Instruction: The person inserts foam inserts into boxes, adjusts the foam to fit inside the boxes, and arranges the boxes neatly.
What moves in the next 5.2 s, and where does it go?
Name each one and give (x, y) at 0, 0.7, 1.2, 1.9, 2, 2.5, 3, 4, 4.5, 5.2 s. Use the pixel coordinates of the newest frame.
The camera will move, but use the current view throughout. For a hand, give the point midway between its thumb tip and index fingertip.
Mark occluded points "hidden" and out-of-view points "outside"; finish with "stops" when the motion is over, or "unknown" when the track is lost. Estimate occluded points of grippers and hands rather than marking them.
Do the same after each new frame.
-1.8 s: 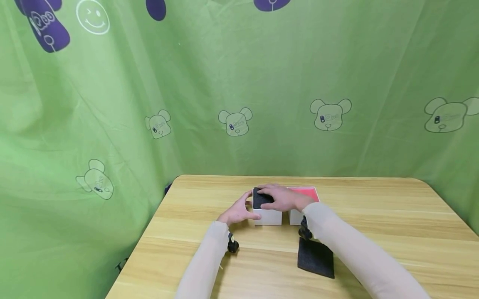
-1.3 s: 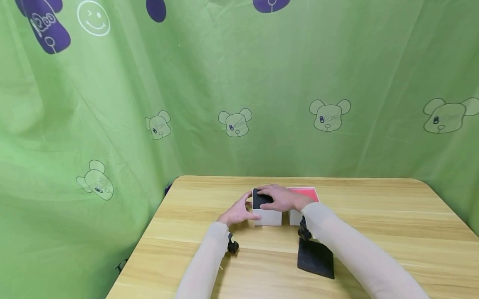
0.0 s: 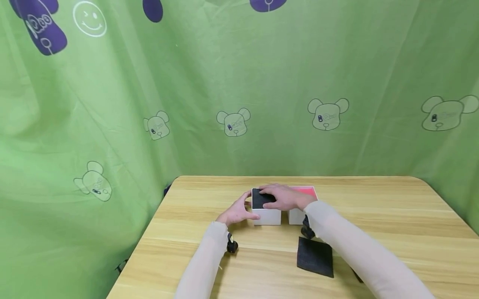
right hand: (272, 198) (277, 198) (282, 198) (286, 198) (287, 198) (286, 198) (272, 199) (269, 199) (275, 199) (282, 199)

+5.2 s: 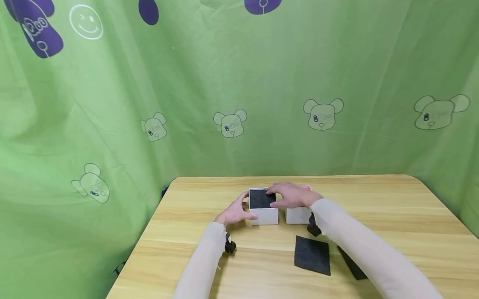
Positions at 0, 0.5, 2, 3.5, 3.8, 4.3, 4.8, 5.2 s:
black square foam insert: (353, 266) (353, 266) (363, 261) (349, 239) (342, 227) (317, 209) (300, 203) (286, 201)
right hand: (279, 198) (281, 197) (364, 250) (355, 236) (349, 224) (324, 206) (308, 200) (295, 199)

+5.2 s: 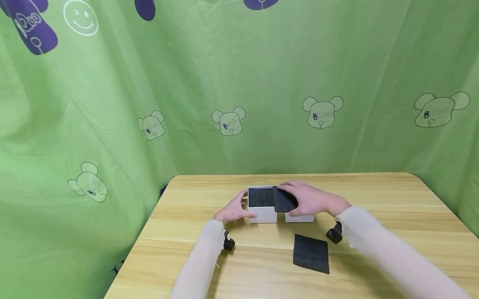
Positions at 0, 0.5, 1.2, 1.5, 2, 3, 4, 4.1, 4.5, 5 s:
black square foam insert: (285, 200) (270, 196) (259, 196) stops
right hand: (294, 198) (279, 195) (268, 196) (268, 196) (266, 196) (263, 197) (266, 199) (267, 199) (270, 199) (273, 199)

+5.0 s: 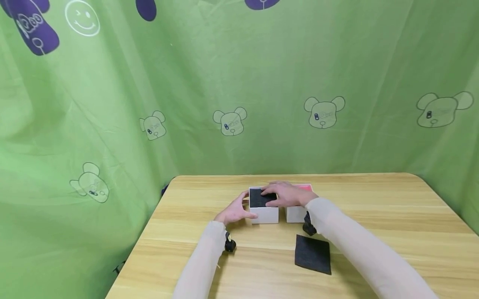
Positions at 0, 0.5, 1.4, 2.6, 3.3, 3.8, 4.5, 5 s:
right hand: (275, 199) (279, 199) (283, 200) (288, 197) (311, 213) (319, 240) (319, 254) (319, 251)

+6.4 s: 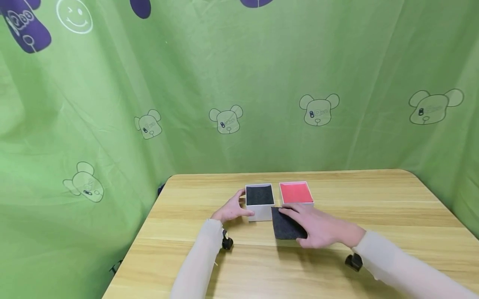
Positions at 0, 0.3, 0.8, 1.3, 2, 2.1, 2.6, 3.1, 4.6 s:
black square foam insert: (287, 225) (281, 211) (271, 196) (264, 192) (258, 194) stops
right hand: (299, 222) (293, 210) (283, 195) (276, 192) (270, 193) (269, 193) (266, 195) stops

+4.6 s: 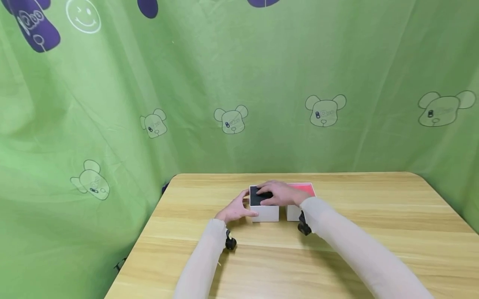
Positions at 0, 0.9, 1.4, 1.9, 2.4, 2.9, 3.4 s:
right hand: (269, 198) (276, 198) (280, 198) (284, 198) (286, 198) (285, 199) (274, 198)

